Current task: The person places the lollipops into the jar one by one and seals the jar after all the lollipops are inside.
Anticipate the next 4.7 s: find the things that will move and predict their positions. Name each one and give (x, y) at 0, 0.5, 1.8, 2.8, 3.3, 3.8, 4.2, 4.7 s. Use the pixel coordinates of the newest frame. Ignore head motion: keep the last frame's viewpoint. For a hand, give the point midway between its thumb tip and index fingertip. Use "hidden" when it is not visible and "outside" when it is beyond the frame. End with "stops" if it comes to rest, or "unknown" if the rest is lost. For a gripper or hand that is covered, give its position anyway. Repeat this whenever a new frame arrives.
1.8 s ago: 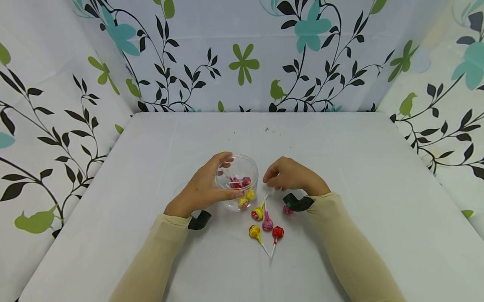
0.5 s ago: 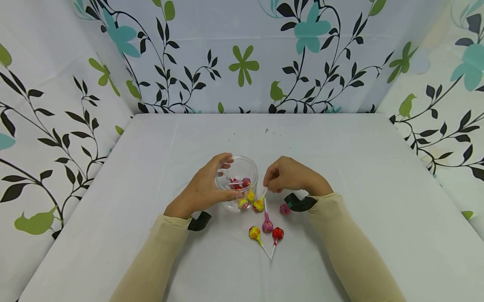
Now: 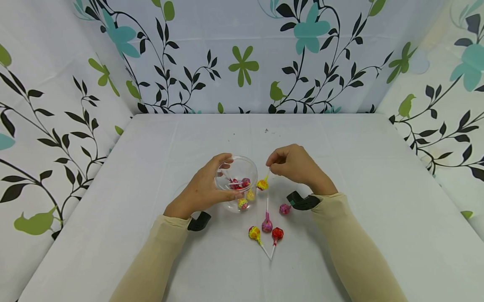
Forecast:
yellow lollipop: (262, 184) (266, 168) (248, 167) hidden hidden hidden hidden hidden
right hand: (266, 167) (273, 152) (260, 152) (255, 162) (260, 187) (262, 197) (260, 200) (261, 192)

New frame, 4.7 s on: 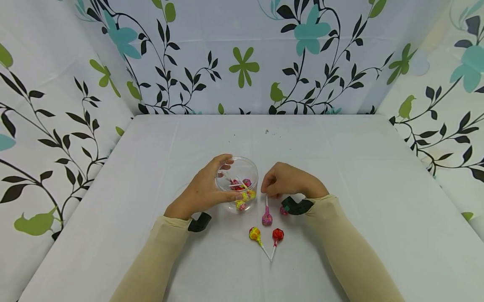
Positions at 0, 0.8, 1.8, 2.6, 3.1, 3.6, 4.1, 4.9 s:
pink lollipop: (267, 218) (264, 173) (255, 158) (250, 171) hidden hidden hidden hidden
pink lollipop: (284, 211) (284, 211) (284, 211) (284, 211) (284, 211) (284, 211) (288, 210) (282, 191)
right hand: (262, 193) (270, 157) (270, 143) (260, 153) (260, 153) (277, 184) (289, 202) (287, 181)

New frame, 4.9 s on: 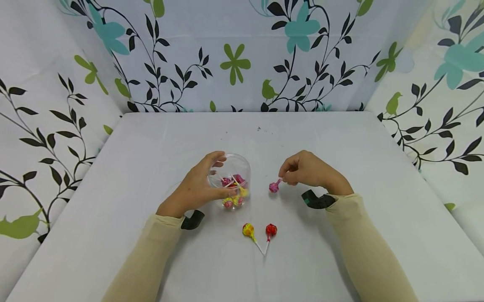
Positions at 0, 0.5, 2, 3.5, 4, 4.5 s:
pink lollipop: (275, 187) (263, 161) (243, 167) hidden hidden hidden
red lollipop: (271, 232) (271, 232) (271, 232) (271, 232) (269, 230) (268, 215)
right hand: (279, 178) (274, 154) (252, 159) (265, 225) (265, 235) (268, 216)

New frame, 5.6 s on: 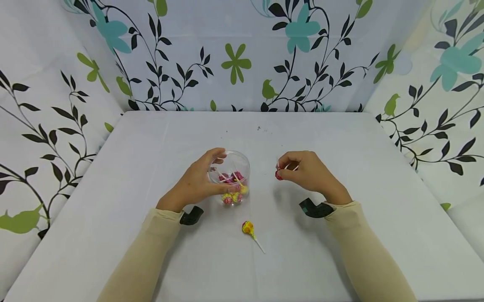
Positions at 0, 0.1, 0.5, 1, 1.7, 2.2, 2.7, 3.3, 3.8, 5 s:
red lollipop: (279, 174) (279, 172) (274, 158) (262, 150) (237, 179) (237, 179) hidden hidden hidden hidden
yellow lollipop: (249, 229) (249, 229) (249, 229) (249, 229) (249, 229) (249, 229) (249, 229) (247, 220) (261, 179) (249, 162)
right hand: (274, 173) (274, 170) (271, 157) (260, 150) (243, 163) (243, 204) (238, 227) (245, 222) (255, 183) (244, 163)

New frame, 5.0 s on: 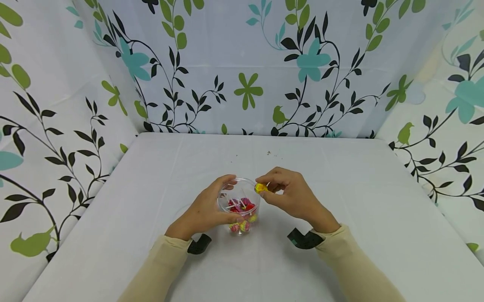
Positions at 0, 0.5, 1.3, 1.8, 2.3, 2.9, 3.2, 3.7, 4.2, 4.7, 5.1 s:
yellow lollipop: (261, 188) (256, 194) (237, 198) (237, 198) (237, 198) (237, 198) (237, 198) hidden hidden hidden hidden
clear plastic jar: (240, 206) (239, 206) (240, 206) (240, 206) (240, 206) (240, 204) (243, 203) (257, 197) stops
clear round plastic lid: hidden hidden hidden (198, 218) (198, 217) (203, 182) (225, 182) (256, 182) stops
left hand: (237, 196) (237, 196) (231, 194) (203, 217) (198, 217) (208, 181) (226, 182) (252, 183) (257, 183) (253, 181) (253, 183)
right hand: (255, 188) (250, 193) (249, 193) (241, 193) (237, 196) (237, 192) (240, 189) (255, 182) (257, 182) (259, 190) (258, 184)

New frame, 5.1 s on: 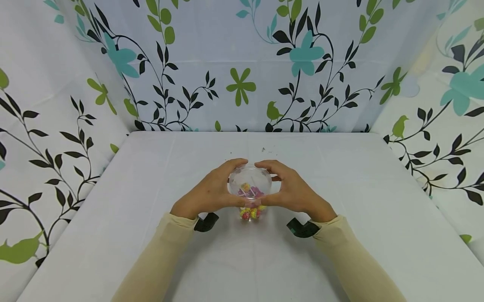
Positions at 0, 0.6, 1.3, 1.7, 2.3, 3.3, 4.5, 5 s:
right hand: (251, 183) (251, 192) stops

